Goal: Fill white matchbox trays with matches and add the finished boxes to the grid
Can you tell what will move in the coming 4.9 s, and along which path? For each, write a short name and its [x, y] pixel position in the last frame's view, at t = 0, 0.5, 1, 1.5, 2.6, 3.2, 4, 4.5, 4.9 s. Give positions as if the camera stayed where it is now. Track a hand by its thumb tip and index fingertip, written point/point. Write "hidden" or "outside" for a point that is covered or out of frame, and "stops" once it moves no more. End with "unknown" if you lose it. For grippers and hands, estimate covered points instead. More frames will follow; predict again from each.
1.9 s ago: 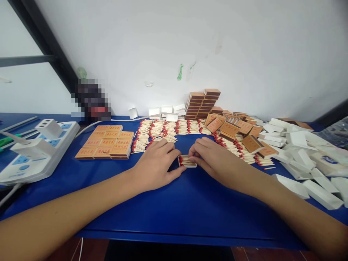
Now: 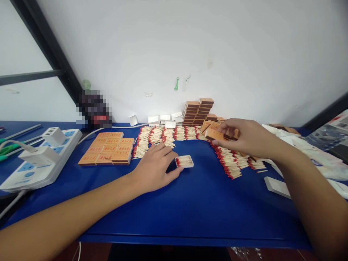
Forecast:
white matchbox tray: [184, 162] [182, 153] [182, 154] [179, 153] hidden hidden hidden hidden hidden
orange matchbox sleeve: [215, 133] [198, 151] [197, 151] [189, 150] [127, 134] stops
white matchbox tray: [133, 120] [133, 120] [133, 120] [133, 120] [133, 120] [133, 120] [134, 116] [187, 172] [186, 173]
left hand: [182, 167]/[177, 160] [178, 159]/[174, 151] [180, 159]/[177, 153] [183, 162]/[179, 146] [128, 137]/[126, 134] [136, 132]/[133, 131] [132, 117]/[132, 116] [183, 176]/[182, 178] [179, 180]/[178, 166]
right hand: [212, 141]/[220, 136] [199, 159]/[201, 150] [198, 158]/[199, 149] [187, 155]/[183, 146] [196, 140]/[191, 129] [195, 141]/[189, 132] [195, 140]/[191, 138] [188, 139]/[188, 140] [181, 140]/[182, 141]

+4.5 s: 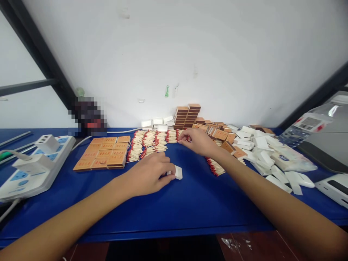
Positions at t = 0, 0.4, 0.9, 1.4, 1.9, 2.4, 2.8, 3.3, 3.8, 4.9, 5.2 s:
white matchbox tray: [176, 173] [176, 173] [171, 163] stops
red-tipped match: hidden hidden [174, 149] [176, 153] [173, 159] [172, 166] hidden hidden hidden hidden hidden
left hand: [174, 176]/[173, 178] [171, 181]/[170, 167] [168, 170]/[163, 163] [167, 170]/[162, 163] [165, 166]/[161, 160] [167, 168]/[163, 161] stops
right hand: [179, 142]/[179, 143] [173, 143]/[174, 144] [178, 147]/[180, 150] [179, 152]/[183, 155] [178, 157]/[182, 159] [175, 162]/[178, 165] [176, 152]/[180, 155] [178, 148]/[181, 150] [174, 144]/[173, 144] [178, 147]/[179, 149] [178, 147]/[180, 150]

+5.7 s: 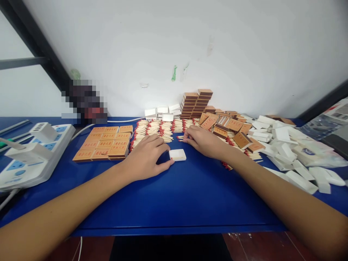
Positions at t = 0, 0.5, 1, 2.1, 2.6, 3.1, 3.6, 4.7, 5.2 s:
small bunch of matches: [183, 140] [175, 155] [177, 156] hidden hidden hidden hidden hidden hidden
right hand: [184, 139]/[187, 141] [177, 152]/[180, 155] [185, 138]/[186, 140] [186, 137]/[185, 138] [185, 136]/[187, 138] [183, 141]/[182, 144] [192, 133]/[193, 136] [192, 133]/[192, 136] [194, 136]/[196, 139]

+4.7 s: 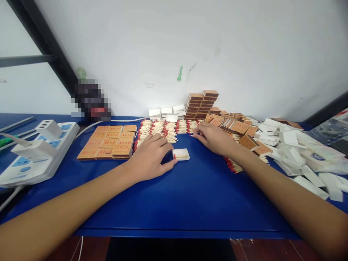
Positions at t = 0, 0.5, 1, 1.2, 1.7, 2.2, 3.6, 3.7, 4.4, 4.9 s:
red-tipped match: [194, 136] [196, 138] [192, 140] [182, 150] [180, 155] hidden hidden hidden hidden hidden
red-tipped match: hidden hidden hidden hidden hidden hidden [194, 136] [194, 136] [180, 154] hidden
right hand: [196, 135]/[196, 137] [199, 137]/[200, 141] [194, 138]/[196, 141] [185, 148]/[186, 151] [181, 151]/[184, 155] [178, 158]/[183, 161] [197, 135]/[198, 136] [197, 135]/[198, 137] [184, 152]/[185, 156] [195, 135]/[194, 136]

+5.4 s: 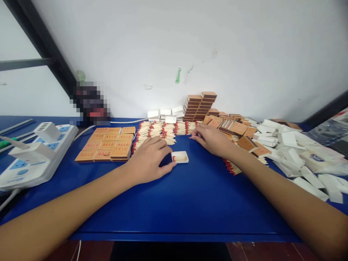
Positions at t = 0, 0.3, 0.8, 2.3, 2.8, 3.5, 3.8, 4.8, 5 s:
red-tipped match: [192, 138] [191, 141] [191, 140] [179, 156] hidden hidden hidden hidden hidden
right hand: [194, 136]/[194, 139] [193, 138]/[193, 140] [194, 138]/[195, 139] [183, 154]/[183, 157] [190, 138]/[190, 141] [193, 135]/[190, 136] [194, 137]/[193, 140] [186, 139]/[180, 136] [185, 138]/[182, 138]

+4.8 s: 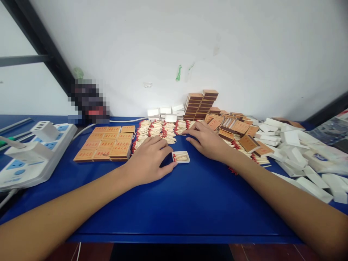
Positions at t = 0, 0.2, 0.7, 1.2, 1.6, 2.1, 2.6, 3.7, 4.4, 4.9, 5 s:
red-tipped match: [184, 134] [184, 135] [185, 140] [181, 141] [182, 142] [179, 156] hidden hidden hidden hidden hidden
red-tipped match: hidden hidden hidden hidden hidden hidden [184, 141] [185, 139] [184, 138] [183, 142] [181, 149]
right hand: [187, 137]/[181, 135] [186, 137]/[183, 137] [189, 138]/[191, 142] [184, 140]/[185, 142] [184, 140]/[187, 142] [180, 154]/[185, 157] [188, 140]/[192, 143] [186, 136]/[188, 139] [187, 137]/[188, 140] [186, 139]/[188, 143] [184, 147]/[187, 151]

